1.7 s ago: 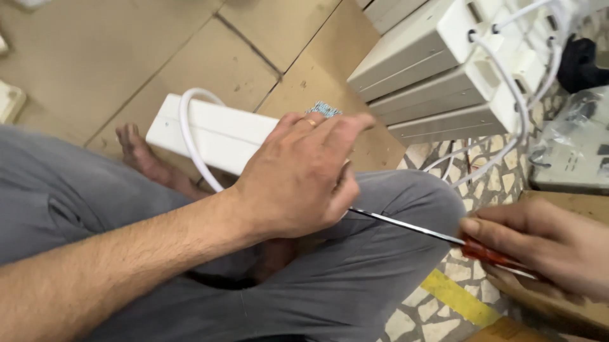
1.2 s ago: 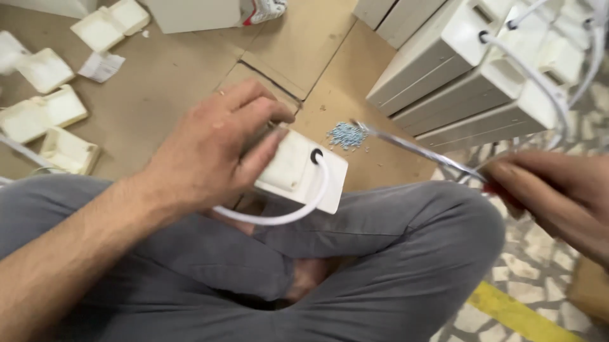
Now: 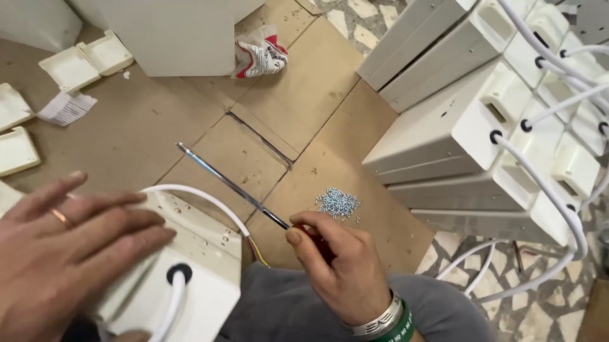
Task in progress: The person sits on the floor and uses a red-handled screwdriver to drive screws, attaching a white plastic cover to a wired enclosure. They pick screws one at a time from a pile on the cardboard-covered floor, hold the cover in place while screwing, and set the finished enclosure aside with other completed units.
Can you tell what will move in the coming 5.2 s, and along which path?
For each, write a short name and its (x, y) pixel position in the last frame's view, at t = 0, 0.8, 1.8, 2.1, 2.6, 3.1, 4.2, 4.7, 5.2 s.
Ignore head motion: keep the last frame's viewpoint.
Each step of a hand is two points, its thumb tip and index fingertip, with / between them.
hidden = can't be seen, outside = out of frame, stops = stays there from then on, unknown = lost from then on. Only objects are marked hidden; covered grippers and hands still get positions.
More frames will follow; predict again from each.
red-handled screwdriver: (271, 217) (334, 198) (303, 209) (307, 208) (474, 179) (595, 213) outside outside (598, 211)
white enclosure with cover and cable: (171, 276) (189, 259) (202, 221) (208, 226) (188, 187) (302, 65) (412, 107) (402, 100) (402, 100)
left hand: (149, 314)/(165, 219) (183, 317)/(252, 255) (213, 300)/(279, 236) (187, 250)/(269, 222) (210, 266)/(235, 179) (384, 87)/(366, 5) (485, 98)/(463, 60) (399, 136)/(361, 103) (374, 162)/(368, 169)
right hand: (292, 236)/(296, 221) (326, 230)/(331, 242) (289, 233)/(284, 241) (289, 233)/(293, 244) (444, 192)/(417, 192) (580, 192)/(550, 201) outside/(574, 222) outside/(573, 219) (589, 190)/(556, 206)

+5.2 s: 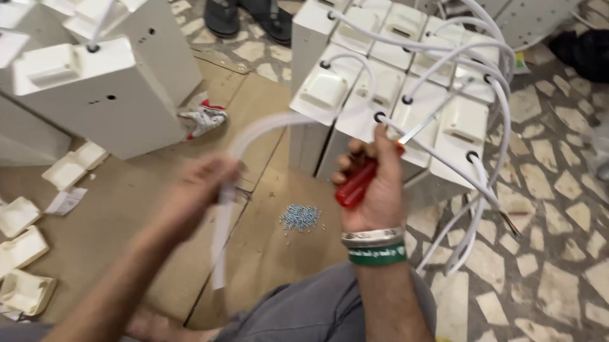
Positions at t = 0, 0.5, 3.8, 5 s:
red-handled screwdriver: (402, 143) (266, 192) (241, 157) (226, 158)
white enclosure with terminal block and cable: hidden hidden outside (159, 208)
left hand: (232, 166)/(241, 175) (433, 45)/(438, 38) outside outside/(194, 331)
right hand: (385, 128)/(373, 151) (246, 172)/(249, 190) (234, 168)/(240, 173) (221, 188)/(233, 196)

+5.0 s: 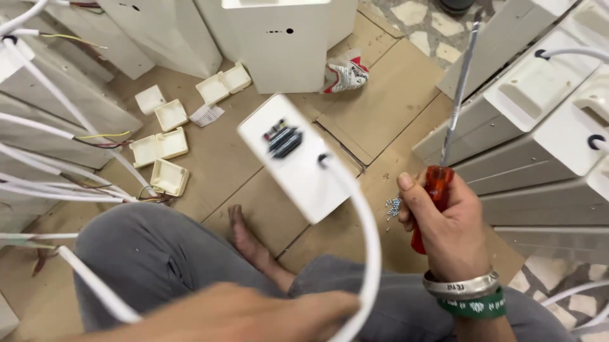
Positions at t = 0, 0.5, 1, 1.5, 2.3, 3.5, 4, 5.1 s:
red-handled screwdriver: (445, 157) (436, 178) (503, 286) outside (463, 258) stops
white enclosure with terminal block and cable: (297, 160) (323, 156) (327, 149) (343, 211) (300, 221) (268, 250) (268, 250) (268, 239)
white plastic cover: (169, 177) (169, 177) (169, 177) (169, 177) (169, 177) (156, 174) (260, 136) (412, 319)
left hand: outside/(358, 313) (293, 146)/(299, 64) (295, 159)/(325, 90) (300, 221)/(344, 158) (293, 291)/(352, 214) (162, 168)/(182, 149) (229, 132)/(256, 97) (329, 335)/(348, 300)
right hand: (406, 179)/(410, 190) (401, 197)/(409, 205) unknown

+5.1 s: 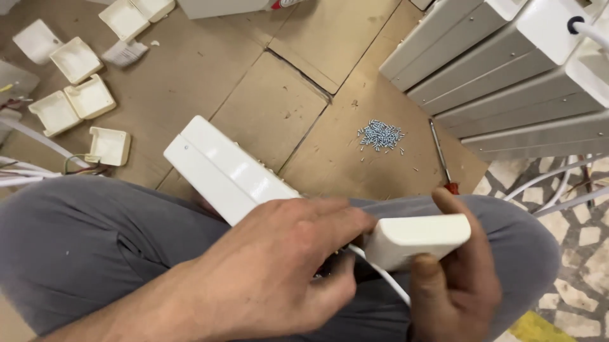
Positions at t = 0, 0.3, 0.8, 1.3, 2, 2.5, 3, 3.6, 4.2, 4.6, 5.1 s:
white enclosure with terminal block and cable: (249, 190) (235, 187) (258, 170) (256, 180) (255, 183) (250, 183) (254, 178) (250, 178) (250, 192) stops
white plastic cover: (419, 239) (340, 269) (344, 232) (345, 237) (354, 233) (351, 231) (354, 230) (353, 238) (415, 221) (375, 261) (389, 262)
small metal screw: hidden hidden hidden hidden hidden (402, 124) (413, 116) (434, 208) (452, 210) (434, 232) (433, 244)
left hand: (345, 278)/(359, 237) (315, 307)/(361, 221) (332, 270)/(372, 201) (331, 264)/(361, 210) (347, 260)/(377, 201) (348, 262)/(376, 199) (344, 264)/(369, 203) (348, 264)/(381, 218) (398, 208)/(415, 176) (410, 237)/(415, 216) (427, 247)/(422, 236)
right hand: (420, 255)/(445, 201) (344, 285)/(357, 228) (340, 260)/(372, 209) (419, 168)/(424, 141) (413, 127)/(411, 119) (406, 132)/(403, 124) (417, 119)/(412, 112) (443, 221)/(441, 207) (455, 227)/(463, 212) (433, 254)/(459, 239) (438, 260)/(453, 249)

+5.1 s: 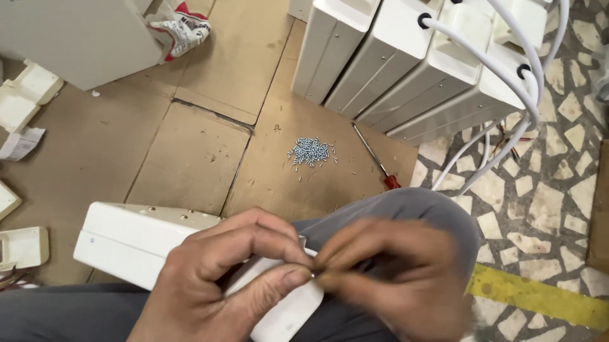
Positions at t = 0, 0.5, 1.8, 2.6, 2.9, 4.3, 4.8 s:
red-handled screwdriver: (382, 168) (383, 173) (360, 232) (360, 220) (334, 184) (472, 233) (468, 237)
white plastic cover: (283, 302) (236, 291) (217, 241) (218, 236) (279, 242) (262, 240) (272, 253)
small metal screw: (313, 274) (251, 229) (230, 172) (263, 120) (314, 13) (346, 193) (341, 206)
left hand: (301, 281)/(298, 271) (236, 226)/(239, 224) (199, 177)/(221, 178) (192, 177)/(210, 153) (232, 234)/(246, 182) (266, 285)/(258, 164) (277, 294)/(276, 182)
right hand: (327, 285)/(333, 272) (391, 192)/(392, 177) (393, 255)/(386, 223) (390, 253)/(379, 228) (309, 240)/(315, 214) (516, 259)/(512, 222) (504, 263)/(502, 221)

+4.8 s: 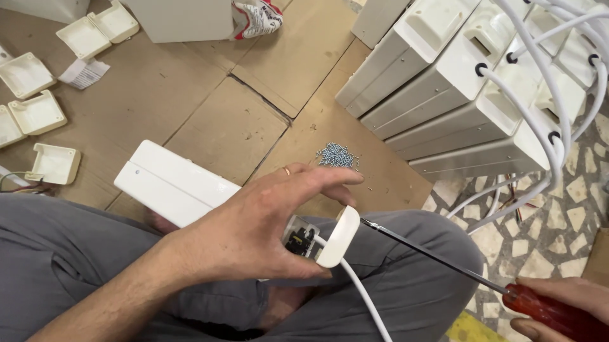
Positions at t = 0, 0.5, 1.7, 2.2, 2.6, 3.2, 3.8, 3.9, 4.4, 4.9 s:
red-handled screwdriver: (485, 282) (473, 284) (433, 280) (444, 278) (437, 281) (449, 271) (441, 280) (439, 278) (436, 288) (433, 292)
white enclosure with terminal block and cable: (209, 201) (209, 201) (192, 194) (190, 195) (186, 195) (187, 196) (185, 198) (181, 198) (199, 195) (208, 207)
white plastic cover: (338, 237) (328, 247) (291, 248) (288, 249) (285, 248) (284, 246) (284, 248) (281, 248) (286, 244) (290, 248)
small metal screw: (363, 221) (363, 233) (323, 232) (328, 231) (326, 229) (338, 223) (334, 226) (332, 225) (326, 226) (320, 229)
left hand: (331, 275)/(359, 174) (317, 287)/(352, 182) (271, 283)/(321, 192) (282, 270)/(322, 193) (276, 274)/(318, 192) (272, 276)/(292, 217) (271, 278)/(289, 222) (270, 278)/(289, 221) (277, 272)/(301, 220) (285, 274)/(308, 221)
right hand: (513, 317)/(520, 277) (527, 308)/(507, 285) (457, 308)/(455, 267) (472, 299)/(473, 272) (460, 295)/(466, 268) (488, 301)/(485, 267) (469, 286)/(470, 275) (469, 300)/(470, 285) (463, 315)/(467, 302) (459, 325)/(465, 307)

